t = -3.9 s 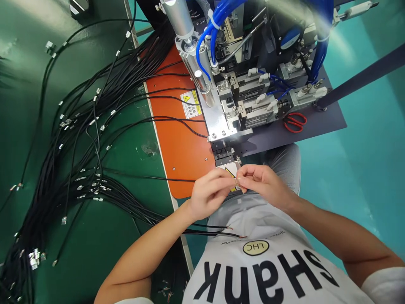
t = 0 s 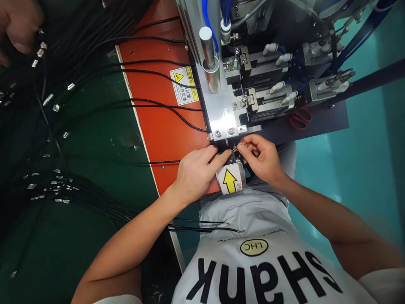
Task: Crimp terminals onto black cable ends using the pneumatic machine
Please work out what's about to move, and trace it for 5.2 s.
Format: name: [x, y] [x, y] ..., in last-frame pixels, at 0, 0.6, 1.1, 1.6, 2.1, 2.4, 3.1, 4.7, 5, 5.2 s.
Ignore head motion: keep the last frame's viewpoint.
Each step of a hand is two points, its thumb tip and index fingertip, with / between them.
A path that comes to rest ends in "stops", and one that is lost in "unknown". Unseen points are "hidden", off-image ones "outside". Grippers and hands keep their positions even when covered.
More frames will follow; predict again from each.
black cable: [153, 164] [153, 162] [153, 162] [153, 161] [153, 162] [146, 161] [143, 152] [136, 124] stops
black cable: [184, 220] [184, 220] [184, 220] [184, 220] [184, 220] [184, 220] [184, 220] [184, 220] [72, 232] [50, 230]
left hand: [218, 160]/[228, 151] [218, 161]/[229, 151] [218, 161]/[227, 153] [218, 160]/[225, 154] [216, 163]/[225, 155] [202, 171]/[207, 157] [194, 180]/[194, 158] [87, 219]/[97, 219] [44, 229]/[53, 226] [40, 221]/[48, 224]
right hand: [239, 147]/[240, 149] [238, 146]/[238, 146] [240, 145]/[241, 151] [241, 150]/[242, 152] [240, 146]/[241, 150] [237, 147]/[241, 153] [259, 146]/[250, 149] unknown

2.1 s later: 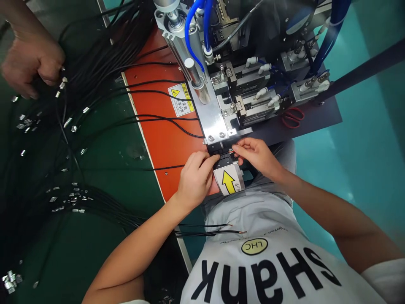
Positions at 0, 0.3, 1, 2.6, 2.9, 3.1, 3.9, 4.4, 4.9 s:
black cable: [157, 169] [151, 169] [148, 160] [142, 136] stops
black cable: [187, 225] [187, 225] [187, 225] [187, 225] [85, 238] [67, 235] [141, 198] [151, 192] [152, 196]
left hand: [212, 165]/[220, 157] [200, 173]/[204, 159] [194, 182]/[192, 161] [101, 223]/[110, 223] [66, 232]/[74, 230] [64, 224]/[70, 227] [208, 192]/[207, 189] [232, 189]/[234, 185] [229, 184]/[231, 184]
right hand: [233, 147]/[235, 151] [231, 148]/[235, 154] [252, 145]/[245, 150] unknown

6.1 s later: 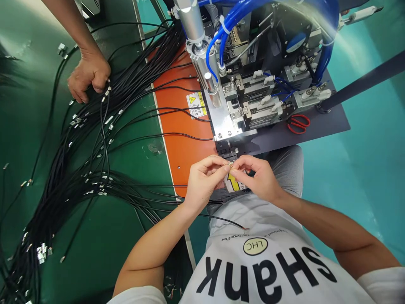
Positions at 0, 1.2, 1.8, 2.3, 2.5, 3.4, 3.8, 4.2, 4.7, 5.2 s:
black cable: [168, 186] [170, 188] [171, 188] [171, 187] [171, 188] [171, 178] [170, 183] [170, 166] [171, 164] [171, 178]
left hand: [231, 167]/[228, 168] [231, 170]/[230, 172] [231, 168]/[229, 171] [231, 169]/[229, 171] [232, 169]/[230, 172] [233, 198]/[244, 198] [229, 173]/[228, 167] [219, 159]/[228, 152] [219, 159]/[228, 151] [222, 165]/[225, 158]
right hand: [231, 172]/[233, 175] [233, 169]/[234, 170] [232, 168]/[233, 169] [234, 168]/[235, 170] [234, 169]/[235, 169] [239, 187]/[243, 192] [243, 165]/[243, 168] [237, 148]/[240, 151] [237, 148]/[240, 151] [243, 155]/[240, 155]

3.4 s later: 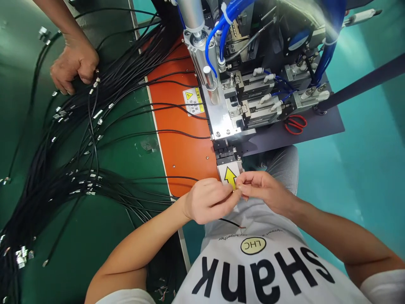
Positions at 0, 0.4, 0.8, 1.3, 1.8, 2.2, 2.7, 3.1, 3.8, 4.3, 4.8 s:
black cable: [166, 177] [165, 183] [165, 164] [167, 160] [166, 175] [163, 174] [164, 176] [167, 168] [171, 161] stops
left hand: [231, 200]/[243, 200] [227, 173]/[226, 167] [217, 159]/[226, 152] [216, 159]/[226, 151] [220, 165]/[224, 158] [217, 166]/[221, 160] [218, 164]/[221, 160] [218, 161]/[226, 154] [218, 157]/[228, 150] stops
right hand: [238, 189]/[241, 194] [242, 165]/[242, 168] [236, 147]/[239, 150] [236, 147]/[239, 150] [242, 155]/[239, 155] [241, 158]/[238, 157] [239, 157]/[237, 158] [236, 152]/[238, 156] [234, 146]/[238, 148] stops

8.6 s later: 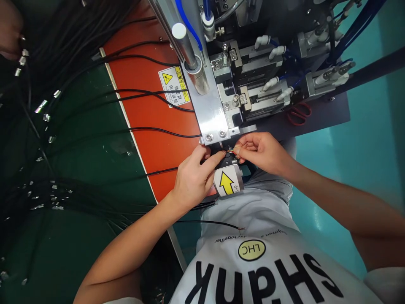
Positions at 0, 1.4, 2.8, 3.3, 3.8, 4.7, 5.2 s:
black cable: [147, 174] [146, 172] [147, 174] [147, 176] [145, 177] [113, 140] [111, 115]
left hand: [213, 164]/[224, 154] [214, 164]/[226, 154] [213, 165]/[225, 158] [212, 164]/[221, 158] [196, 179]/[202, 163] [140, 162]/[146, 140] [64, 150]/[70, 144]
right hand: [231, 153]/[235, 152] [231, 149]/[237, 151] [233, 148]/[236, 152] [244, 152]/[237, 147] [232, 148]/[235, 153] [265, 156]/[259, 153] unknown

